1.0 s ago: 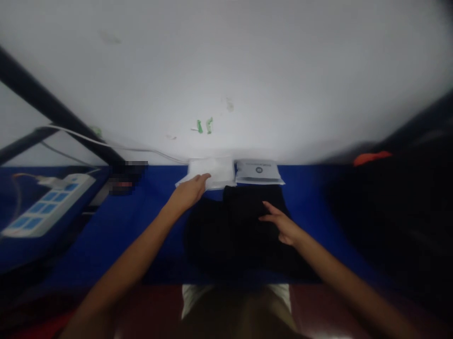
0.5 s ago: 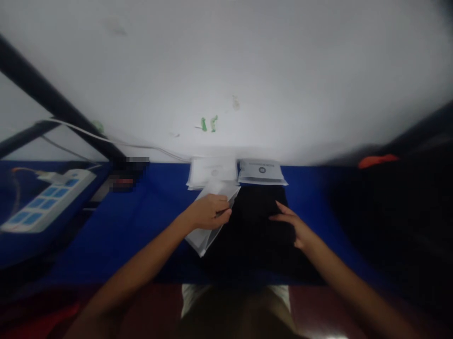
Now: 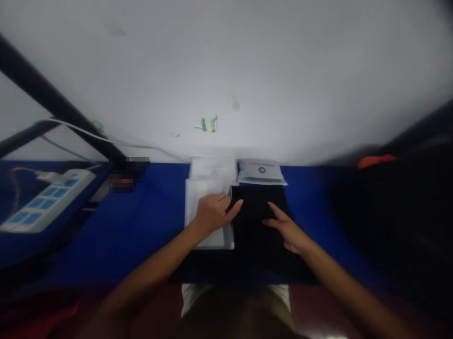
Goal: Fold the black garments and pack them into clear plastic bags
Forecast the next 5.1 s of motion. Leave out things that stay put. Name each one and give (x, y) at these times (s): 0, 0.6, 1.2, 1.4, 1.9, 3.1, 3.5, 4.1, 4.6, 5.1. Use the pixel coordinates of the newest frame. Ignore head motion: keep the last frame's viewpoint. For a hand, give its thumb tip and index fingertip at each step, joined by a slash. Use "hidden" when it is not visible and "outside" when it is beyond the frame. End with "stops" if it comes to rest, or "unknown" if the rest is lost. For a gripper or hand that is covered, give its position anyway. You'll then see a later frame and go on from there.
frosted plastic zip bag with logo: (209, 213) (217, 213) (219, 213) (220, 214) (227, 215) (231, 210) (237, 207) (232, 213) (247, 190) (264, 171)
black garment: (258, 228) (250, 227) (245, 219) (244, 214) (240, 213) (242, 211) (247, 208) hidden hidden hidden
left hand: (240, 201)/(225, 211) (236, 223)/(229, 225) (238, 246)/(232, 243) (244, 241)/(238, 240) (258, 247)/(251, 246) (239, 238)/(231, 242) (238, 233)/(243, 236) (235, 236)/(243, 238) (238, 232)/(246, 227) (218, 278)/(226, 252)
right hand: (263, 221)/(261, 202) (248, 220)/(242, 202) (249, 212)/(246, 194) (247, 215)/(246, 188) (236, 221)/(252, 189) (254, 231)/(249, 214) (249, 237)/(245, 231) (261, 206)/(257, 203) (258, 191)/(250, 187) (253, 181)/(249, 168)

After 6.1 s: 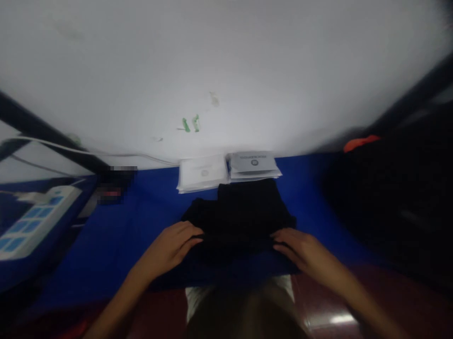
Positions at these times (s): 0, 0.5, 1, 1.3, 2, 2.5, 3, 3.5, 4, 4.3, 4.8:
black garment: (239, 238) (242, 231) (242, 216) (244, 215) (235, 225) (244, 231) (262, 217) (257, 210) (261, 207) (248, 208) (236, 221)
left hand: (199, 239)/(203, 237) (196, 224)/(197, 224) (224, 194)/(222, 187) (223, 193)/(227, 189) (189, 224)/(181, 217) (232, 227)/(236, 216) (250, 215)/(240, 200) (254, 214)/(243, 193) (261, 218)/(254, 190) (235, 189)/(225, 174) (219, 184)/(214, 176)
right hand: (279, 246)/(271, 241) (291, 222)/(291, 224) (269, 192)/(263, 183) (274, 187)/(264, 178) (280, 225)/(276, 224) (236, 221)/(225, 211) (301, 212)/(293, 212) (263, 205)/(255, 191) (261, 205)/(254, 185) (263, 223)/(260, 218) (241, 225)/(236, 208)

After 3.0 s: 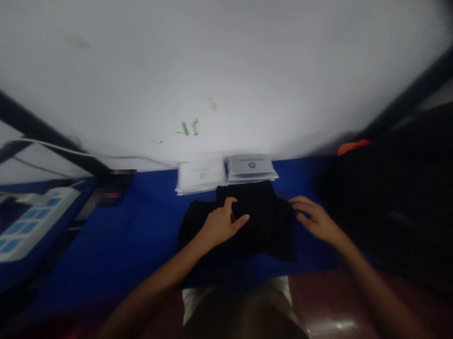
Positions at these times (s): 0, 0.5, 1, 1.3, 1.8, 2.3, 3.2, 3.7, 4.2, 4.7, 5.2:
frosted plastic zip bag with logo: (202, 175) (202, 175) (202, 175) (202, 175) (202, 175) (201, 175) (202, 213) (214, 212) (211, 208) (215, 209) (218, 196)
black garment: (258, 218) (253, 210) (257, 209) (245, 209) (233, 223) (242, 227) (242, 229) (243, 224) (242, 224) (242, 223) (236, 209)
left hand: (247, 216)/(237, 202) (251, 215)/(240, 195) (257, 219)/(251, 192) (232, 191)/(223, 176) (217, 186)/(212, 178) (194, 187)/(196, 187) (222, 211)/(212, 219) (238, 232)/(224, 235) (232, 223)/(220, 229) (231, 228)/(223, 232) (220, 230)/(221, 228)
right hand: (296, 213)/(289, 213) (259, 207)/(251, 193) (257, 207)/(250, 186) (258, 223)/(256, 219) (238, 226)/(233, 210) (250, 226)/(247, 213) (246, 231)/(245, 215) (246, 237)/(240, 219) (244, 222)/(238, 210) (241, 220)/(233, 209) (237, 206)/(235, 194)

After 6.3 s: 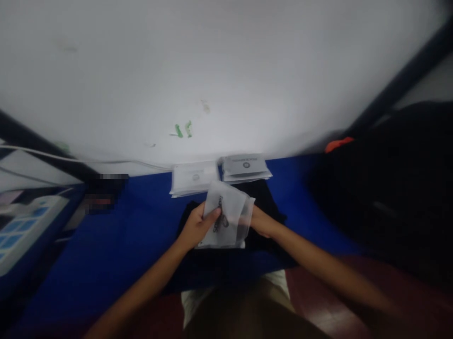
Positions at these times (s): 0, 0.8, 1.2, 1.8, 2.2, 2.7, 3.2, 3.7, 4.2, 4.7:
frosted plastic zip bag with logo: (226, 217) (241, 211) (245, 201) (246, 203) (247, 203) (238, 204) (232, 203) (247, 165) (245, 167) (246, 163)
black garment: (226, 217) (240, 211) (245, 201) (247, 205) (249, 206) hidden hidden hidden hidden hidden
left hand: (222, 210)/(222, 205) (224, 212)/(222, 209) (213, 200)/(225, 201) (237, 217)/(234, 233) (239, 219)/(233, 232) (219, 217)/(208, 230) (225, 221)/(223, 237) (213, 272)/(218, 254) (208, 252)/(216, 247) (200, 233)/(206, 227)
right hand: (232, 222)/(226, 200) (250, 210)/(244, 202) (255, 199)/(252, 194) (252, 215)/(255, 220) (245, 235)/(236, 231) (276, 209)/(276, 213) (246, 210)/(229, 200) (242, 174)/(239, 160) (232, 183)/(232, 165) (267, 233)/(248, 226)

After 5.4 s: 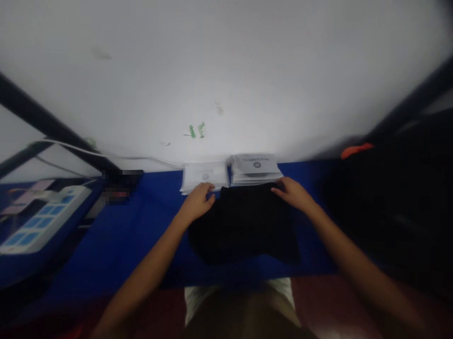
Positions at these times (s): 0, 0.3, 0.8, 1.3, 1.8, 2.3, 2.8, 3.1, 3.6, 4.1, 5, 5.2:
frosted plastic zip bag with logo: (205, 175) (205, 175) (205, 175) (205, 175) (205, 175) (205, 175) (205, 175) (205, 175) (207, 178) (203, 180) (223, 218) (223, 216)
black garment: (244, 220) (246, 219) (246, 222) (227, 221) (242, 211) (271, 213) (249, 223) (247, 239) (253, 238) (253, 240) (263, 238) (261, 237)
left hand: (214, 195)/(216, 189) (230, 193)/(232, 189) (227, 228)/(233, 229) (187, 221)/(182, 212) (234, 204)/(230, 194) (261, 218)/(263, 194) (236, 189)/(229, 177) (199, 191)/(202, 186) (199, 191)/(204, 190) (193, 189)/(200, 183) (252, 227)/(237, 230) (253, 230)/(239, 234)
right hand: (273, 189)/(274, 184) (272, 187)/(270, 182) (289, 226)/(282, 224) (256, 215)/(253, 216) (264, 207)/(259, 202) (293, 217)/(287, 205) (254, 237)/(246, 214) (254, 238)/(250, 220) (260, 235)/(258, 217) (261, 237)/(258, 220) (269, 236)/(266, 220) (266, 240)/(261, 224)

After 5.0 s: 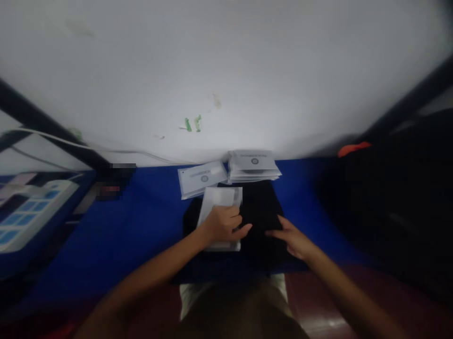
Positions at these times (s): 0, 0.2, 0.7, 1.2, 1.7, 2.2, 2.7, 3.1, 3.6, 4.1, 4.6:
frosted plastic zip bag with logo: (220, 217) (220, 215) (232, 203) (233, 200) (232, 209) (229, 212) (229, 212) (225, 208) (221, 207) (221, 205) (229, 206)
black garment: (260, 237) (259, 236) (252, 228) (248, 222) (240, 214) (239, 216) (242, 212) hidden hidden hidden hidden
left hand: (249, 225)/(233, 228) (250, 228)/(235, 232) (242, 234)/(230, 237) (236, 247)/(229, 241) (249, 240)/(249, 239) (241, 239)/(238, 241) (231, 234)/(239, 234) (229, 221)/(238, 222) (219, 222)/(230, 223) (226, 225)/(235, 225) (213, 228)/(218, 226)
right hand: (266, 233)/(263, 218) (262, 238)/(258, 222) (250, 222)/(246, 205) (251, 211)/(250, 195) (240, 212)/(242, 201) (247, 223)/(248, 223) (247, 223)/(243, 217) (242, 234)/(236, 227) (255, 207)/(256, 209) (255, 203)/(253, 203) (246, 204)/(236, 193)

